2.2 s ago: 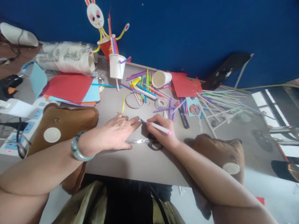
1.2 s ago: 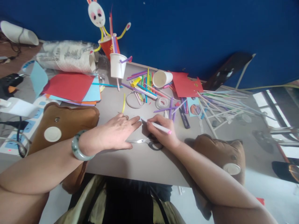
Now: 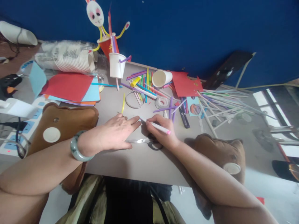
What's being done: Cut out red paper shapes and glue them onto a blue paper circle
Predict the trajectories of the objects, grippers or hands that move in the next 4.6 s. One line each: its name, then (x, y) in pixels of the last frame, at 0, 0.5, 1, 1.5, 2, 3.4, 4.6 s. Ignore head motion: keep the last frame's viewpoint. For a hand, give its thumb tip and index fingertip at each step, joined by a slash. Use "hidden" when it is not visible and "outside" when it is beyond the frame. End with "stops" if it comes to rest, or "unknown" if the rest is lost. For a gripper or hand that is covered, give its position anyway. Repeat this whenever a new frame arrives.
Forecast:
white pen with pink end: (157, 126) (158, 126) (158, 126) (158, 126) (164, 127) (157, 126) (158, 125)
right hand: (147, 122)/(148, 124) (148, 123)/(150, 125) (148, 122)/(150, 125) (148, 123)/(150, 125) (154, 121)/(156, 124) (147, 122)/(148, 124) (148, 122)/(150, 124)

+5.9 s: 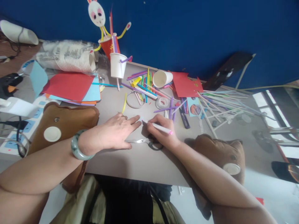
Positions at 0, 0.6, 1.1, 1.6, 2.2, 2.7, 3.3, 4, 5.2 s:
white pen with pink end: (158, 127) (159, 127) (180, 111) (178, 103) (158, 113) (160, 115) (150, 107) (144, 109) (215, 100)
small white tape roll: (163, 103) (163, 103) (163, 103) (163, 102) (145, 111) (145, 112) (136, 108) (133, 112) (135, 109)
large thin tape ring: (135, 100) (135, 100) (135, 100) (135, 100) (135, 100) (135, 100) (135, 100) hidden (198, 113)
left hand: (131, 143)/(140, 125) (131, 143)/(139, 126) (132, 142)/(136, 123) (135, 142)/(134, 119) (132, 138)/(128, 118) (124, 137)/(121, 121) (121, 136)/(119, 120) (122, 129)/(114, 119) (133, 116)/(136, 111)
right hand: (149, 123)/(150, 125) (150, 122)/(152, 125) (169, 103)/(168, 103) (162, 104)/(171, 99) (144, 117)/(153, 112) (144, 119)/(155, 114) (138, 110)/(146, 105) (135, 117)/(139, 107) (196, 106)/(198, 104)

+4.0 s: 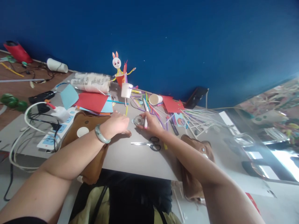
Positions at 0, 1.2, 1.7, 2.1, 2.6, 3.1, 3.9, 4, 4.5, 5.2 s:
white pen with pink end: (146, 119) (190, 114) (145, 101) (145, 101) (151, 128) (150, 132) (154, 131) (155, 131) (161, 131) (159, 131)
light blue paper circle: (156, 130) (156, 130) (156, 130) (156, 130) hidden hidden (148, 130) (148, 130) (147, 129) (146, 127)
left hand: (130, 133)/(124, 126) (138, 124)/(140, 121) (141, 123)/(143, 123) (140, 122)/(143, 123) (136, 124)/(142, 115) (139, 121)/(141, 114) (140, 138)/(143, 132) (140, 139)/(143, 133) (141, 138)/(143, 129) (141, 137)/(143, 129)
right hand: (139, 125)/(142, 118) (180, 118)/(181, 117) (142, 106)/(142, 103) (146, 104)/(142, 101) (152, 129)/(148, 128) (149, 131)/(147, 133) (148, 132)/(149, 130) (149, 131)/(149, 130) (156, 126)/(153, 124) (151, 129)/(153, 130)

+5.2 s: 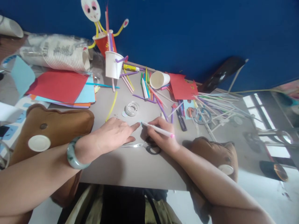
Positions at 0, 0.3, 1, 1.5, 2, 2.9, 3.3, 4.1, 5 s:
left hand: (133, 137)/(137, 124) (133, 137)/(138, 123) (137, 144)/(136, 131) (134, 147)/(137, 131) (134, 148)/(139, 130) (134, 148)/(138, 130) (133, 149)/(139, 131) stops

